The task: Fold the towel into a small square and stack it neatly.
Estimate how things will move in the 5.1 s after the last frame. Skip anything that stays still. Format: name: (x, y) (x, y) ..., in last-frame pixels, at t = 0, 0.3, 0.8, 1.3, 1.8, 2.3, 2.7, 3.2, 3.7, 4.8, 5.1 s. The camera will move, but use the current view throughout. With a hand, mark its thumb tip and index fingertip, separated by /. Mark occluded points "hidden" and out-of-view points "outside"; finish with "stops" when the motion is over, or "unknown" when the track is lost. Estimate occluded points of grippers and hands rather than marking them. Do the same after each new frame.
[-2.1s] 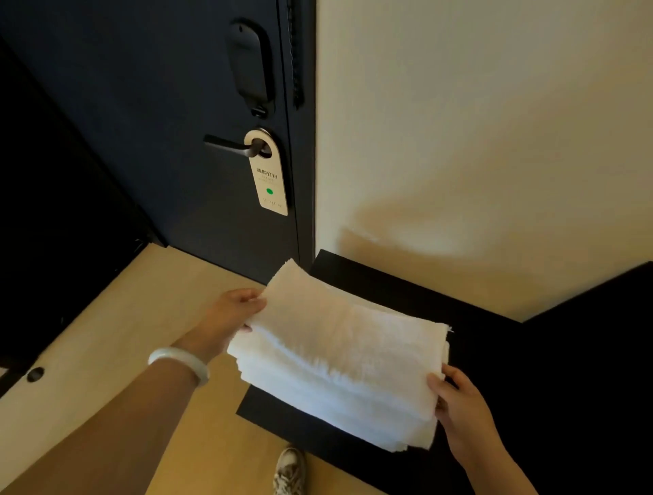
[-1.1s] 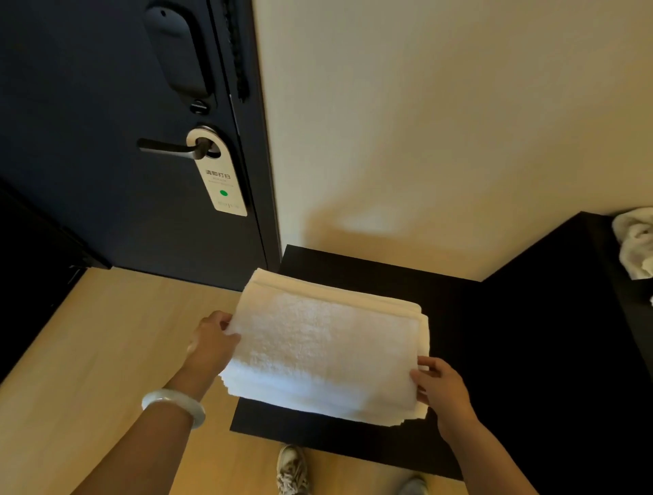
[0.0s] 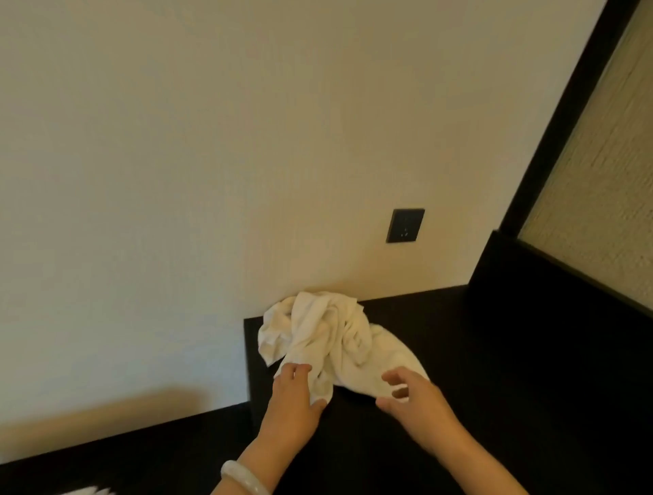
white hand towel: (332, 345) (336, 336) (381, 303) (403, 339) (387, 367) (404, 347) (408, 311) (379, 348) (395, 331) (433, 318) (429, 310)
left hand: (325, 393)/(310, 360) (326, 367)/(314, 341) (314, 324)/(303, 317) (322, 355)/(318, 345) (367, 369)/(377, 355) (383, 365)/(381, 365) (347, 285)/(352, 290) (353, 329)/(340, 317) (411, 315)/(405, 314) (417, 302)/(414, 308) (385, 334)/(382, 338)
right hand: (375, 399)/(378, 374) (365, 374)/(367, 347) (430, 286)/(434, 288) (456, 312)/(457, 302) (434, 335)/(434, 322) (462, 269)/(461, 274) (479, 252)/(472, 250) (446, 310)/(439, 302) (403, 317)/(405, 319) (426, 285)/(421, 278) (444, 258)/(439, 253)

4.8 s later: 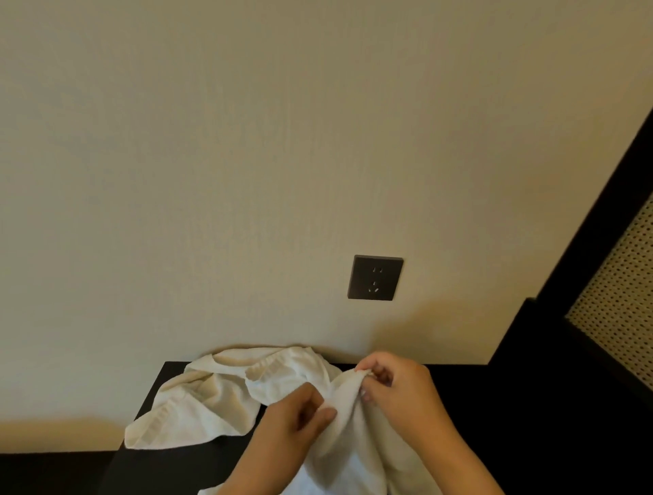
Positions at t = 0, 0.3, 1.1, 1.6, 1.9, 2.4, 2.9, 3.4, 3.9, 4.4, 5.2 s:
white hand towel: (352, 444) (356, 426) (323, 476) (343, 484) (359, 470) (360, 465) (324, 446) outside (387, 391) outside outside
left hand: (337, 410)/(324, 421) (280, 446)/(262, 459) (325, 406)/(323, 422) (289, 426)/(286, 429) (206, 419)/(212, 412) (193, 390)/(208, 379) (155, 317)/(165, 304) (91, 436)/(149, 353) (150, 298)/(155, 289) outside outside
right hand: (365, 381)/(352, 371) (409, 340)/(399, 333) (323, 449)/(323, 424) (396, 432)/(392, 419) (445, 404)/(442, 401) (456, 378)/(455, 367) (509, 362)/(512, 351) (542, 396)/(538, 378) (595, 334)/(596, 329) outside outside

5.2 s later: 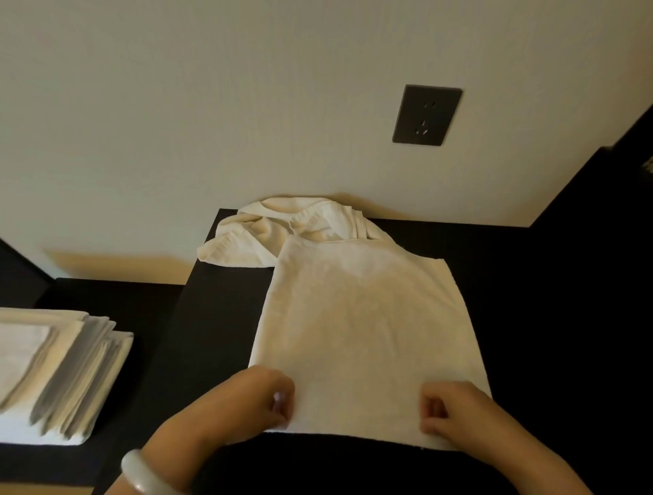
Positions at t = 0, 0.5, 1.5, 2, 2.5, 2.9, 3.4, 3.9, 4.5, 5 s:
white hand towel: (365, 337) (365, 336) (365, 330) (376, 329) (377, 325) (365, 326) (363, 342) (367, 345) (366, 344) (366, 367)
left hand: (292, 419)/(292, 417) (324, 352)/(322, 318) (324, 277)/(312, 252) (324, 276)/(312, 253) (319, 274)/(312, 251) (331, 298)/(327, 275) (326, 345)/(322, 316) (343, 387)/(342, 352) (274, 425)/(287, 400) (272, 348)/(272, 354)
right hand: (423, 425)/(429, 427) (374, 363)/(377, 334) (358, 305)/(355, 270) (439, 259)/(450, 242) (434, 265)/(439, 245) (377, 305)/(378, 278) (371, 341)/(379, 320) (359, 383)/(368, 350) (453, 435)/(437, 393) (455, 353)/(450, 359)

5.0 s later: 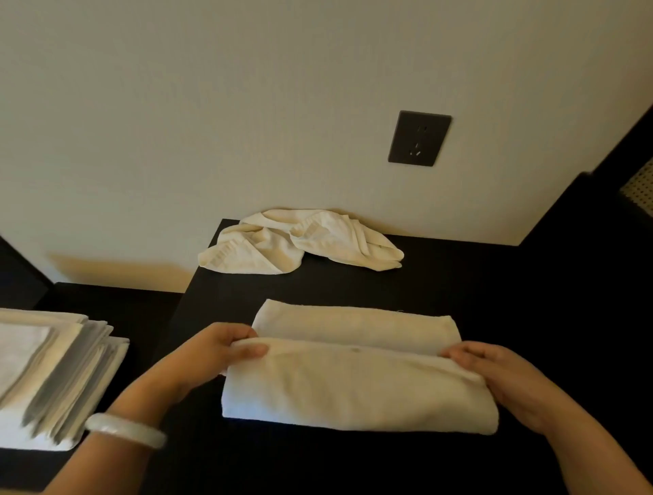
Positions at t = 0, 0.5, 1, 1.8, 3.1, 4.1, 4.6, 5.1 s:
white hand towel: (357, 373) (356, 355) (359, 340) (352, 348) (353, 353) (357, 352) (357, 352) (373, 353)
left hand: (267, 351)/(267, 357) (264, 309)/(265, 321) (267, 287)/(268, 301) (330, 348)/(331, 321) (279, 348)/(265, 313) (245, 355)/(248, 334) (302, 337)/(297, 308) (274, 329)/(247, 303)
right hand: (444, 361)/(439, 367) (454, 332)/(449, 343) (453, 310)/(452, 326) (346, 356)/(346, 324) (436, 339)/(452, 309) (261, 325)/(259, 295) (410, 334)/(417, 303) (449, 347)/(470, 315)

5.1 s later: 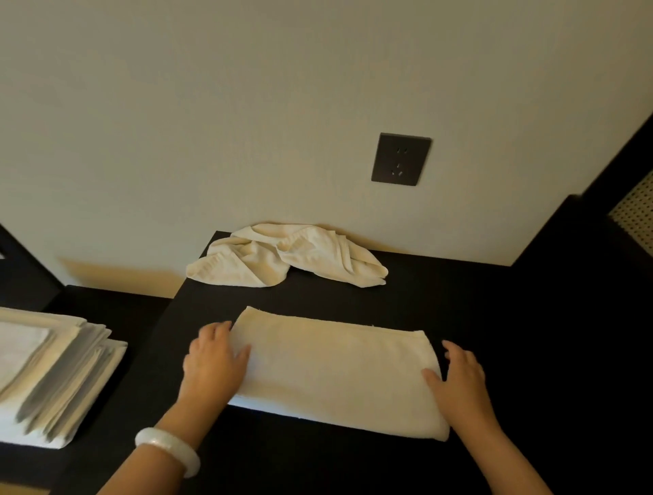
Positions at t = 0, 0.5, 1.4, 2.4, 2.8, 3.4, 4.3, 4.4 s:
white hand towel: (337, 373) (335, 374) (5, 469) outside outside (11, 356) (26, 360) (27, 360)
left hand: (250, 342)/(227, 315) (240, 338)/(234, 349) outside outside outside outside outside outside
right hand: (425, 369)/(449, 337) (423, 358)/(426, 364) (106, 372)/(103, 366) outside (13, 345)/(37, 344) (29, 349)/(58, 334) outside outside

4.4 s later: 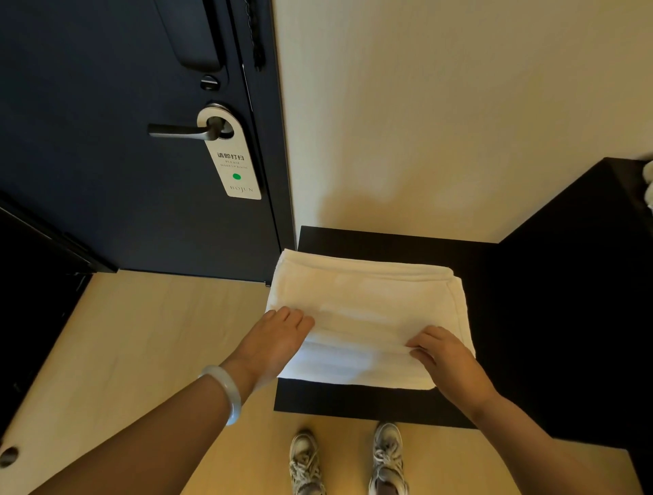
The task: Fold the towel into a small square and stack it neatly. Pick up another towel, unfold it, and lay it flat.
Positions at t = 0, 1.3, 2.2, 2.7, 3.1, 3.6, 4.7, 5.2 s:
white hand towel: (363, 310) (324, 299) (324, 299) (324, 299) (324, 299) (324, 299) hidden hidden
crumpled white hand towel: (649, 186) (649, 186) outside outside outside outside outside outside
left hand: (269, 365)/(301, 333) (490, 348)/(468, 336) outside outside outside outside outside outside
right hand: (412, 350)/(405, 345) (600, 346)/(592, 312) outside outside outside outside outside outside

